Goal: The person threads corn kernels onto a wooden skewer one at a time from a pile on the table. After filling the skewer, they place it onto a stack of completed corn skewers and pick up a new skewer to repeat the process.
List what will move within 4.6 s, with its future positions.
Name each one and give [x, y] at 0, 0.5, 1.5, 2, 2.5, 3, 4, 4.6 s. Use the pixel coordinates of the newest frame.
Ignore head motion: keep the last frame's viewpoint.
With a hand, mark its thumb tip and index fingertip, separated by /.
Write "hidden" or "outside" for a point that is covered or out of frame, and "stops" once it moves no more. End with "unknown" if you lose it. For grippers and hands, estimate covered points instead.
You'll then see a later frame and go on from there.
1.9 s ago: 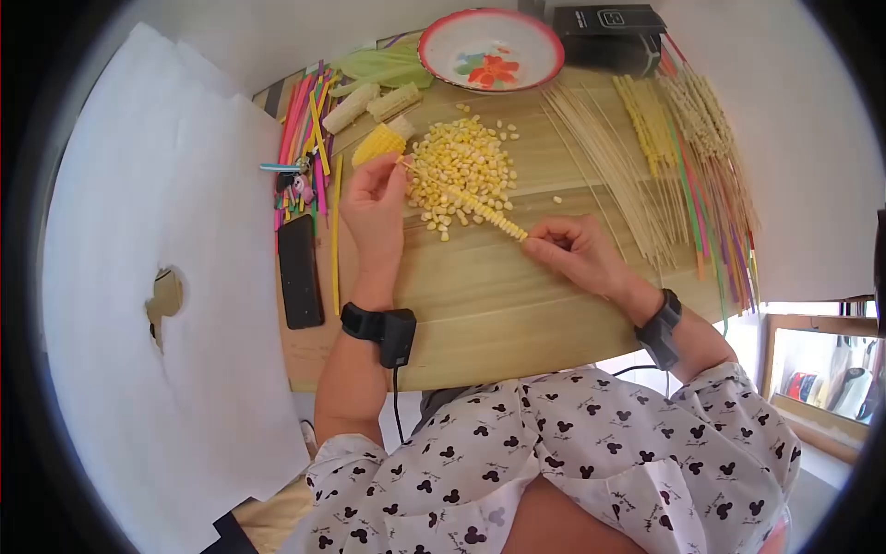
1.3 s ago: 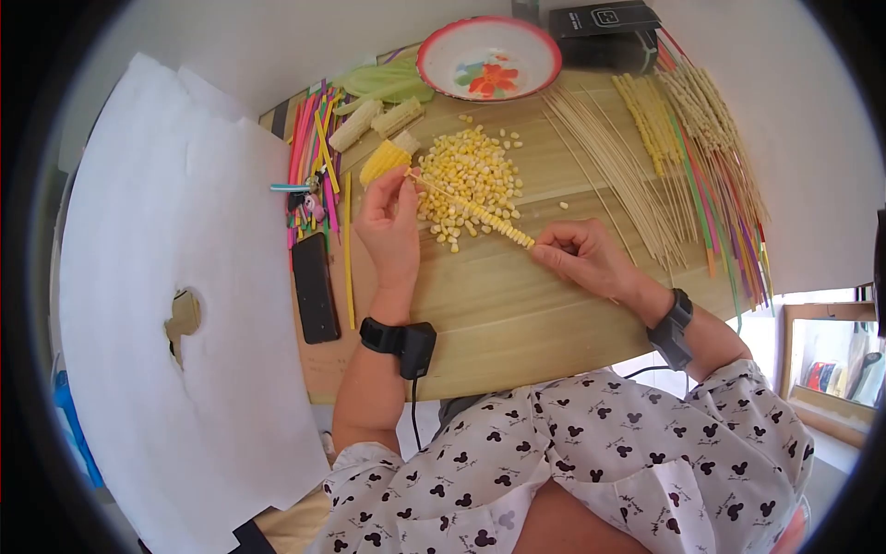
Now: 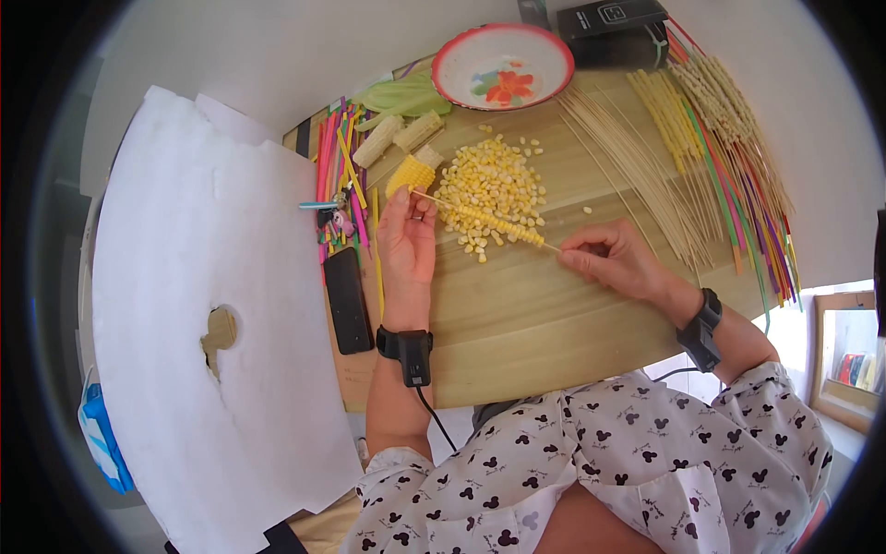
wooden skewer threaded with corn kernels: [493, 223] [495, 222] [502, 216] [502, 216] [502, 211] [512, 183] [506, 189] [492, 222]
left hand: [401, 196]/[406, 186] [403, 194]/[411, 188] [448, 201]/[453, 196] [450, 202]/[453, 195] [448, 200]/[454, 193] [499, 226]/[501, 216] [476, 212]/[472, 201] [406, 199]/[409, 182]

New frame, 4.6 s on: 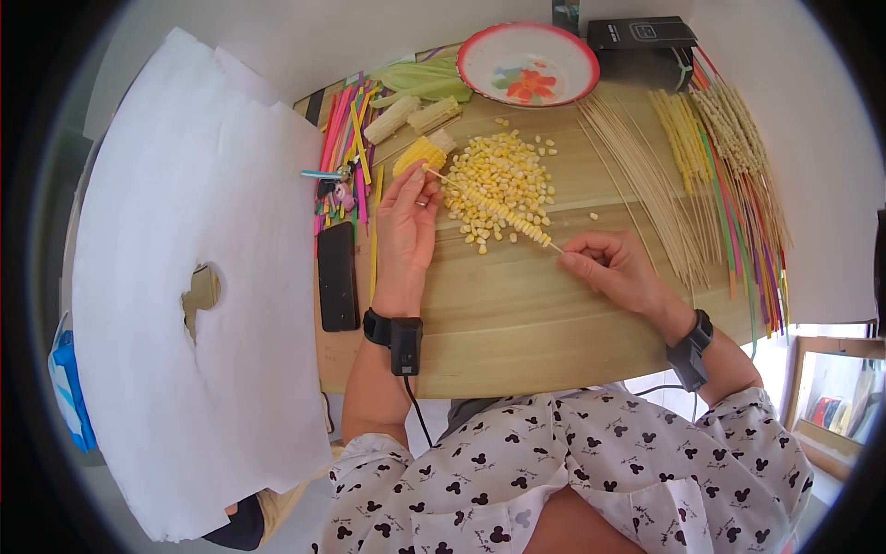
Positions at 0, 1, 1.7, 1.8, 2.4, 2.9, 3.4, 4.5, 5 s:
wooden skewer threaded with corn kernels: [501, 213] [501, 214] [502, 212] [503, 212] [501, 214] [499, 212] [501, 214] [521, 176] [528, 178]
left hand: [416, 178]/[420, 162] [413, 176]/[419, 165] [414, 176]/[420, 163] [415, 176]/[419, 163] [419, 177]/[421, 163] [412, 173]/[418, 165] [418, 175]/[427, 167] [479, 193]/[482, 184] [515, 233]/[516, 222]
right hand: [568, 260]/[569, 269] [569, 260]/[567, 266] [572, 256]/[569, 258] [572, 258]/[570, 259] [569, 260]/[568, 259] [569, 260]/[568, 261] [569, 261]/[569, 259] [583, 239]/[583, 246] [587, 234]/[586, 243]

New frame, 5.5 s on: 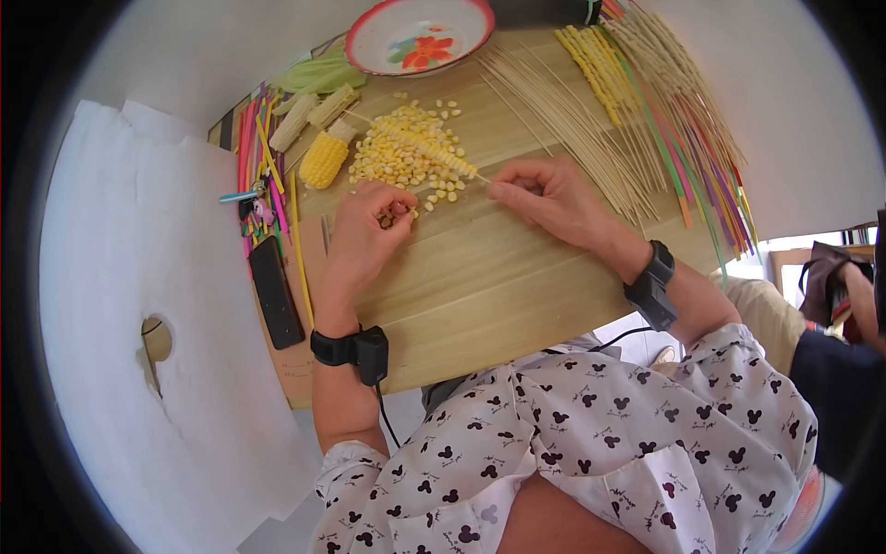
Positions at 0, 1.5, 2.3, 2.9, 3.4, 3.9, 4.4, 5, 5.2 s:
wooden skewer threaded with corn kernels: [422, 147] [408, 189] [413, 187] [412, 190] [412, 192] [412, 191] stops
left hand: [405, 215]/[409, 208] [317, 174]/[317, 161] [330, 176]/[325, 160] stops
right hand: [498, 192]/[502, 202] [494, 221]/[498, 226] [486, 220]/[485, 226] [482, 222]/[485, 227] [483, 221]/[485, 225] [485, 221]/[485, 226] [497, 217]/[496, 220] stops

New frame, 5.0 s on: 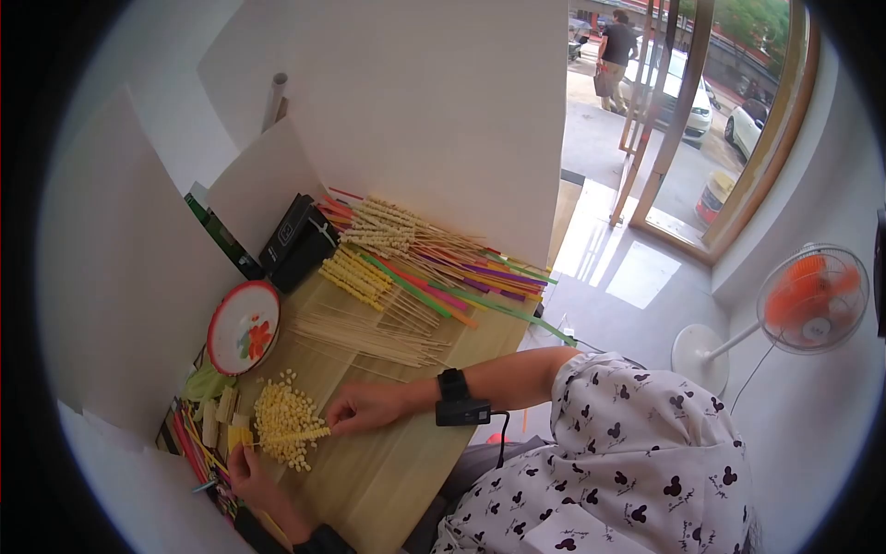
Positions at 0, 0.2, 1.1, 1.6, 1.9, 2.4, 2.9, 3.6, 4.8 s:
wooden skewer threaded with corn kernels: [291, 439] [290, 438] [292, 440] [291, 440] [291, 439] [292, 438] [290, 437] [292, 433] [284, 406]
left hand: [249, 451]/[242, 444] [246, 451]/[240, 445] [246, 452]/[240, 447] [245, 453]/[239, 447] [247, 452]/[240, 447] [248, 454]/[242, 446] [248, 452]/[242, 447] [270, 446]/[267, 444] [281, 443]/[273, 437]
right hand: [338, 429]/[343, 430] [338, 429]/[344, 430] [338, 432]/[345, 433] [338, 433]/[345, 434] [337, 432]/[345, 433] [342, 432]/[340, 430] [338, 429]/[345, 429] [337, 425]/[339, 425] [334, 409]/[338, 411]

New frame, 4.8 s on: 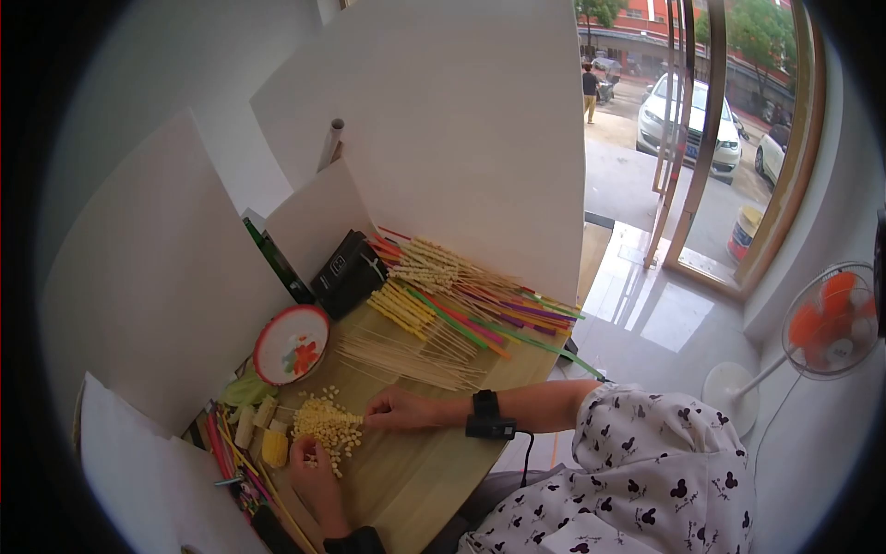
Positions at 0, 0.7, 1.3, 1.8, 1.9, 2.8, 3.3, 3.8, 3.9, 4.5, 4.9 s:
wooden skewer threaded with corn kernels: [324, 417] [325, 419] [323, 427] [322, 435] [321, 435] [315, 444] [318, 450] stops
left hand: [317, 448]/[309, 442] [345, 453]/[338, 448] [335, 459]/[331, 454] [292, 451]/[294, 450] [289, 452]/[288, 449] [275, 457]/[269, 450] stops
right hand: [372, 424]/[375, 426] [370, 425]/[370, 424] [369, 437]/[370, 438] [366, 440]/[369, 443] [366, 440]/[370, 443] [369, 447]/[373, 452] stops

